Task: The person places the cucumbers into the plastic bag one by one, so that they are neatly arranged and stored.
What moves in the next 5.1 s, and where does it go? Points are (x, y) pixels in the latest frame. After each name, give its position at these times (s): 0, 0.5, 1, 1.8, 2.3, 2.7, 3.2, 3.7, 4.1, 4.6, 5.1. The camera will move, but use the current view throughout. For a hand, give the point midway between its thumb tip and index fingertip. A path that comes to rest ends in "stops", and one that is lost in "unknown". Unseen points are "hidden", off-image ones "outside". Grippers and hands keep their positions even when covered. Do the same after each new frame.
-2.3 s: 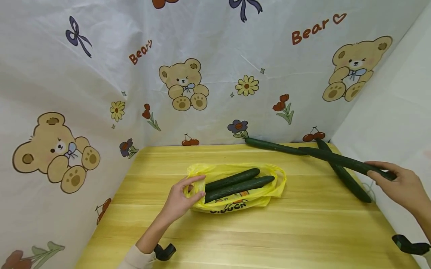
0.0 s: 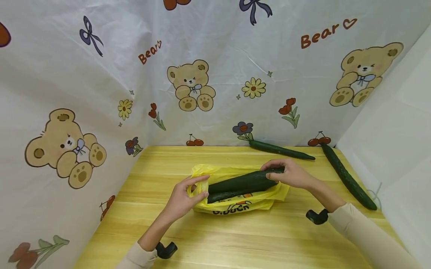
dark green cucumber: (243, 180) (232, 182) (235, 182) (238, 183) stops
smooth dark green cucumber: (281, 151) (281, 151) (281, 151) (281, 151) (281, 151) (281, 151) (281, 150) (277, 155) (277, 155) (282, 152) (303, 154)
right hand: (267, 174) (249, 176) (250, 178) (253, 179) (272, 170) (290, 158) (296, 154) (294, 158) (293, 158) (299, 155) (322, 157)

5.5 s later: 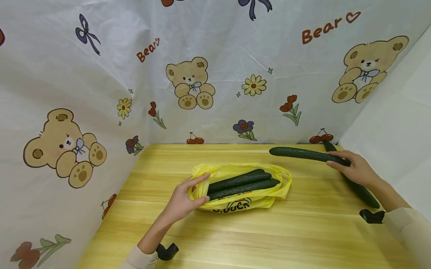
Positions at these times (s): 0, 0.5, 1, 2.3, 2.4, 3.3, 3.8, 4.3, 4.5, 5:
smooth dark green cucumber: (310, 155) (309, 163) (296, 172) (231, 179) (231, 179) (237, 182) stops
bumpy dark green cucumber: (352, 182) (352, 182) (352, 182) (352, 182) (352, 182) (352, 182) (352, 182) (352, 182) (361, 183) (360, 181)
right hand: (331, 158) (332, 166) (318, 172) (246, 173) (247, 173) (271, 169) (314, 169) (359, 180) (362, 185) (361, 183)

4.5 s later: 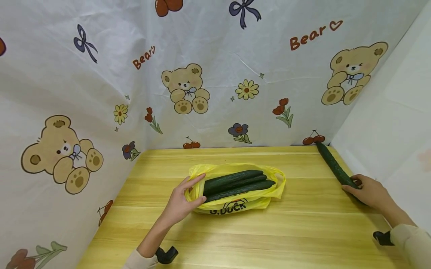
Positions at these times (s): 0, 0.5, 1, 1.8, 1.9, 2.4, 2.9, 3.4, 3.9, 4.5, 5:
bumpy dark green cucumber: (340, 173) (339, 171) (342, 162) (345, 160) (345, 160) (343, 160) (337, 163) (328, 166) (317, 171) (294, 177) (264, 180)
right hand: (353, 183) (352, 181) (360, 174) (367, 169) (367, 169) (368, 169) (360, 172) (354, 173) (345, 176) (322, 179) (290, 179)

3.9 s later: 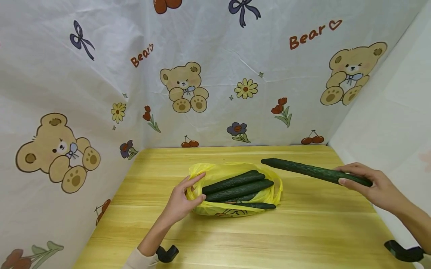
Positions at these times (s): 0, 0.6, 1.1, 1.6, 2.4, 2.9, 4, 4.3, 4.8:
bumpy dark green cucumber: (317, 172) (294, 178) (264, 180) (244, 180) (231, 183) (231, 183) (232, 183) (232, 183) (241, 180)
left hand: (208, 186) (208, 185) (207, 184) (208, 184) (208, 183) (208, 184) (208, 182) (206, 178) (208, 161)
right hand: (343, 176) (320, 179) (288, 179) (268, 175) (248, 175) (250, 177) (281, 176) (283, 185) (305, 167)

